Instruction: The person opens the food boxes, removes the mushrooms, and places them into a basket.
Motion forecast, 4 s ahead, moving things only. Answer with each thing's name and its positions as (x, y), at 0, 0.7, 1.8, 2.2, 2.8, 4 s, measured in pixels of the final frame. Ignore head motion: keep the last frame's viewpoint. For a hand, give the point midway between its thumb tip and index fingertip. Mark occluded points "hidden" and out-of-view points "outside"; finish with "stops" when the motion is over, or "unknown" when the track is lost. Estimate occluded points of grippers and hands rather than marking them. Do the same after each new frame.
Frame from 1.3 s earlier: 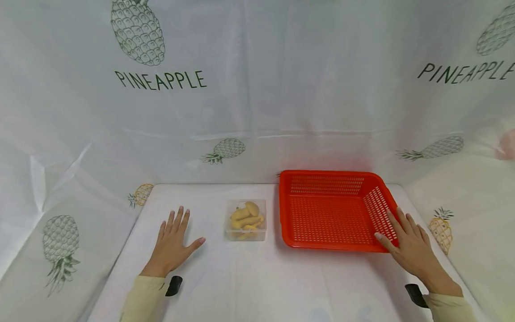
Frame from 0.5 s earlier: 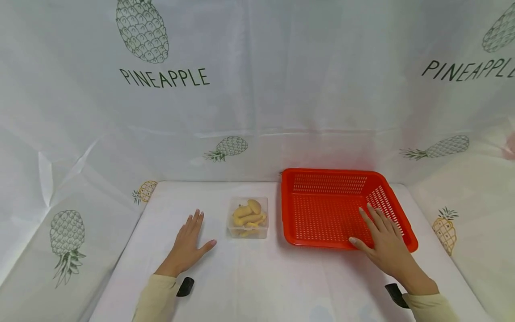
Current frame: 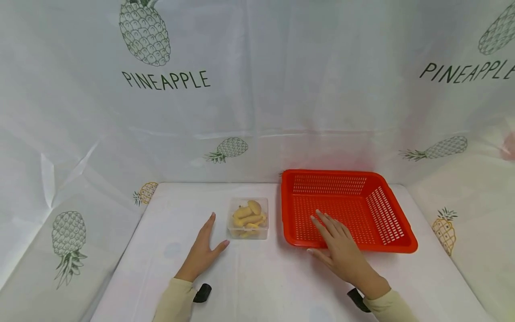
left hand: (220, 230) (232, 229) (237, 228) (237, 228) (237, 229) (230, 224)
right hand: (312, 237) (252, 249) (243, 227) (243, 227) (244, 226) (249, 200)

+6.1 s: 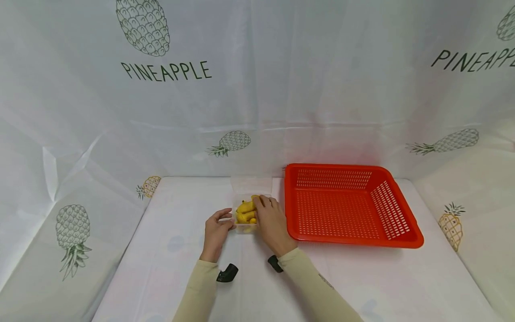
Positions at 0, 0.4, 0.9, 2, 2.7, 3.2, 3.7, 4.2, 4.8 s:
thick-stemmed tan mushroom: (250, 206) (250, 205) (249, 203) (285, 195) (312, 196) (316, 211) stops
right hand: (255, 207) (257, 204) (255, 203) (295, 195) (322, 197) (314, 198) (274, 209) (255, 214) (255, 218)

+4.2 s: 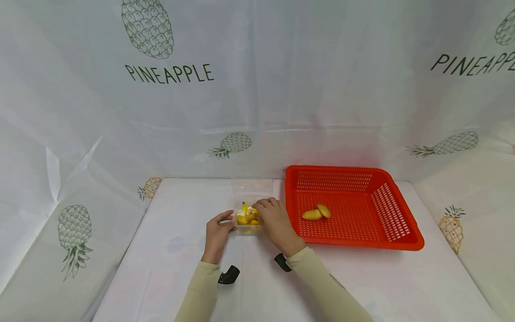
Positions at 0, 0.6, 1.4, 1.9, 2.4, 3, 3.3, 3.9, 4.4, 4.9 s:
long-stemmed yellow-tan mushroom: (251, 217) (251, 217) (265, 206) (306, 199) (334, 205) (344, 211) (343, 233) stops
right hand: (256, 215) (256, 219) (276, 208) (319, 204) (350, 210) (359, 217) (355, 217) (307, 221) (273, 221) (258, 224)

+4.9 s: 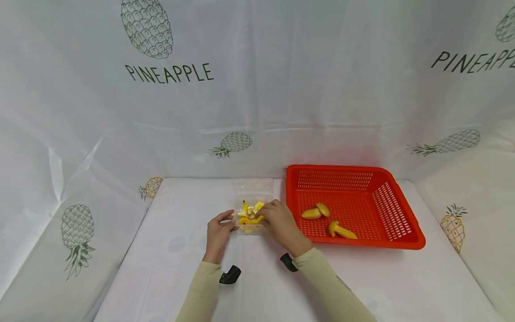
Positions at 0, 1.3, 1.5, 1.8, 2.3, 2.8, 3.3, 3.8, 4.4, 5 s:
orange-yellow ring-shaped toy piece: (254, 221) (254, 219) (254, 219) (255, 217) (282, 206) (309, 218) (307, 223) (305, 228) stops
right hand: (259, 224) (254, 218) (254, 219) (255, 216) (283, 210) (311, 211) (283, 218) (257, 215) (262, 217) (263, 217)

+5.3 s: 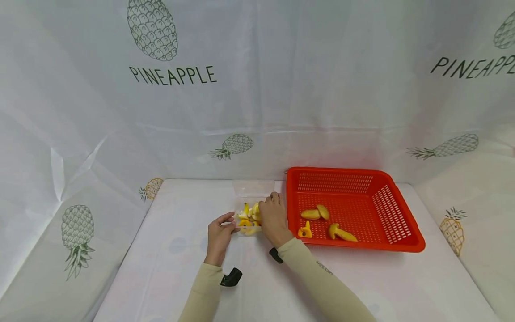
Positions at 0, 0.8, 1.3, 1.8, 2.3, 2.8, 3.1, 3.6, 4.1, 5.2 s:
small bright yellow toy mushroom: (257, 209) (281, 206) (307, 209) (326, 212) (326, 219) (326, 226) stops
right hand: (264, 217) (289, 213) (317, 216) (334, 219) (310, 225) (269, 220) (258, 218) (256, 219) (255, 220) (268, 217)

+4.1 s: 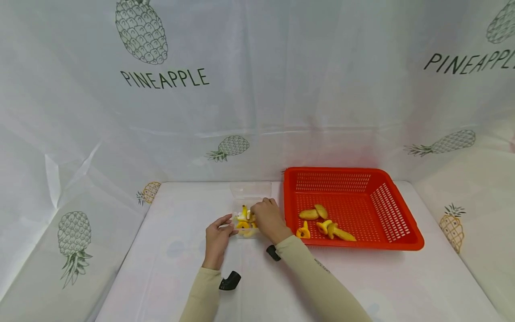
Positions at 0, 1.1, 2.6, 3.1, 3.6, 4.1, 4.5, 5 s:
small yellow and cream toy mushroom: (253, 216) (266, 211) (301, 224) stops
right hand: (253, 221) (265, 218) (302, 210) (263, 218) (243, 221) (241, 219) stops

